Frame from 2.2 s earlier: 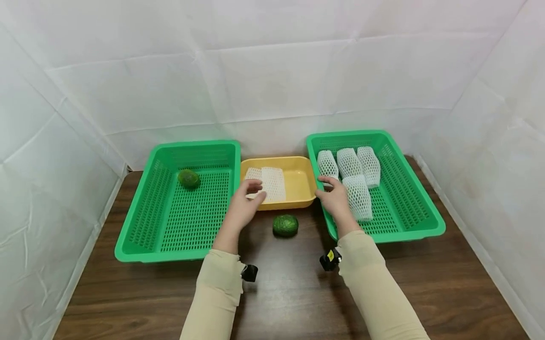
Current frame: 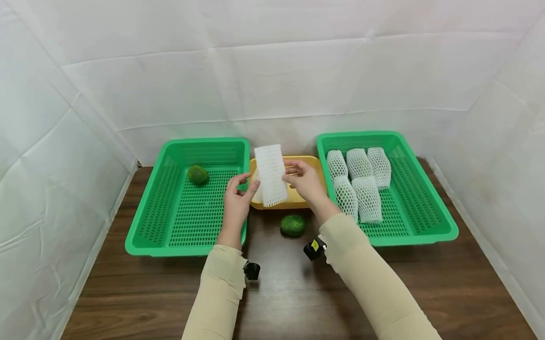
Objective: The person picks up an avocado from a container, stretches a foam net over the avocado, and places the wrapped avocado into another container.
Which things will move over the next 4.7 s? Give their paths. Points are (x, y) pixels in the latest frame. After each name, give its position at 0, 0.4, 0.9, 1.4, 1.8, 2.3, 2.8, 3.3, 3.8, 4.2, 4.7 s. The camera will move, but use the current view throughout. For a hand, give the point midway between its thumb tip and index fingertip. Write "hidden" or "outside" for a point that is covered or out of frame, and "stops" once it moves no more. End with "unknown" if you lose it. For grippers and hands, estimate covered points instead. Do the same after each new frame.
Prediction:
green avocado: (293, 225) (293, 225) (293, 225) (293, 225) (293, 225) (290, 224) (304, 157) (283, 154) (280, 159) (274, 161) (273, 168)
white foam net: (271, 175) (266, 183) (275, 182) (266, 183) (266, 183) (264, 184) (266, 183) (269, 183) (269, 184) (266, 184) (268, 195)
left hand: (258, 177) (265, 178) (264, 180) (270, 180) (268, 178) (266, 176) (271, 182) (273, 183) (272, 183) stops
right hand: (285, 169) (277, 176) (291, 174) (285, 178) (289, 207) (294, 220) (302, 154) (288, 147) (284, 153) (281, 154) (276, 162)

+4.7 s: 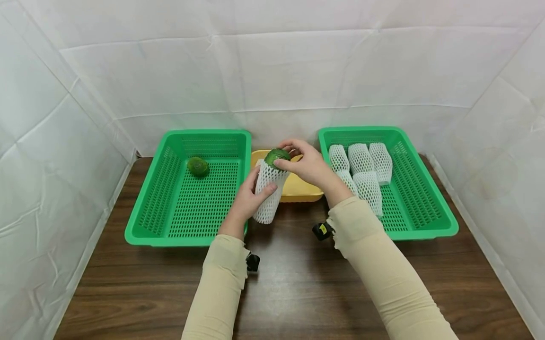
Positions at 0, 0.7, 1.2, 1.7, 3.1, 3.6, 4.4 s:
green avocado: (276, 161) (269, 175) (266, 183) (264, 187) (264, 193) (266, 187) (368, 150)
white foam net: (270, 189) (267, 192) (266, 193) (264, 195) (265, 196) (265, 190) (368, 150)
left hand: (273, 173) (273, 174) (271, 174) (270, 173) (263, 171) (258, 164) (259, 166)
right hand: (278, 155) (271, 165) (270, 171) (269, 176) (271, 167) (268, 182) (364, 137)

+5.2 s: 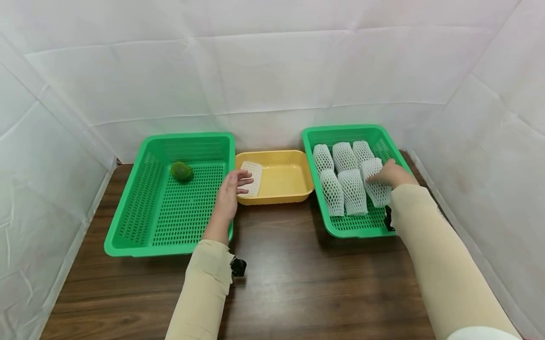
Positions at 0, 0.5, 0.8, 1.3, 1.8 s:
right hand: (378, 169) (374, 177) (374, 181) (374, 179) (366, 163)

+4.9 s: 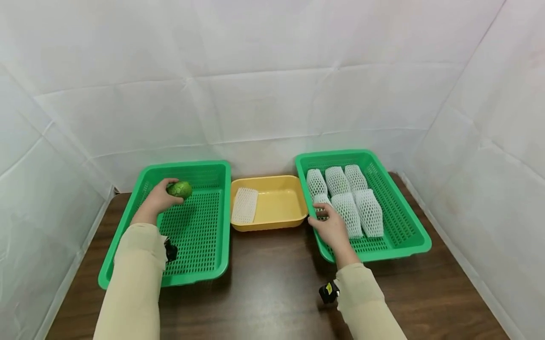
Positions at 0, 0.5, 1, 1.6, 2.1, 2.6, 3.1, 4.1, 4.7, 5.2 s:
green avocado: (180, 190) (193, 178) (218, 185) (245, 190) (266, 206) (272, 227) (277, 244) (277, 245) stops
left hand: (187, 188) (198, 177) (222, 184) (248, 190) (268, 206) (275, 226) (279, 242) (280, 242) (280, 231) (233, 220)

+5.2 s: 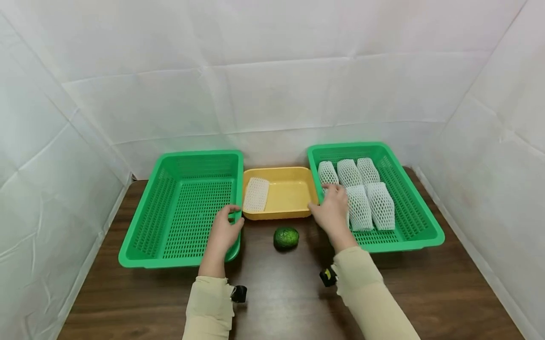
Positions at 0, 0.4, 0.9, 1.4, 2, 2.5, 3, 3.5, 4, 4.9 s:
green avocado: (286, 237) (286, 237) (286, 237) (286, 237) (286, 237) (286, 237) (286, 237) (286, 237) (281, 237) (297, 179)
white foam net: (255, 195) (255, 195) (246, 187) (252, 179) (263, 191) (276, 204) (271, 203) (260, 198) (255, 200) (250, 199)
left hand: (245, 209) (247, 213) (246, 214) (247, 214) (258, 195) (260, 202) (277, 205) (269, 203) stops
right hand: (312, 193) (269, 190) (264, 189) (273, 181) (280, 187) (294, 198) (287, 200) (288, 223) (278, 234) (294, 175)

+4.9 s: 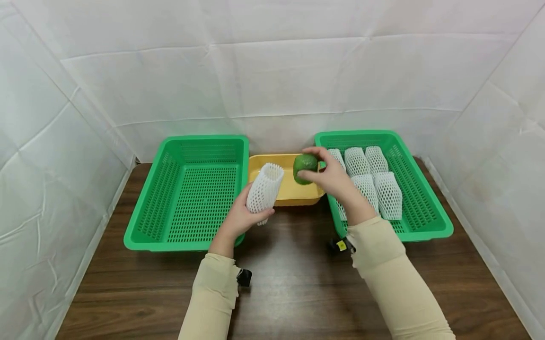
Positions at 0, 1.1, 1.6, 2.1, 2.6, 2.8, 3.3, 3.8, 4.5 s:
green avocado: (305, 168) (279, 168) (268, 177) (263, 186) (258, 192) (258, 193) (260, 195) (258, 194) (266, 186)
left hand: (272, 195) (272, 193) (270, 191) (268, 188) (266, 187) (267, 188) (267, 189) (262, 184) (256, 180)
right hand: (301, 164) (284, 163) (276, 171) (273, 175) (269, 181) (267, 184) (270, 185) stops

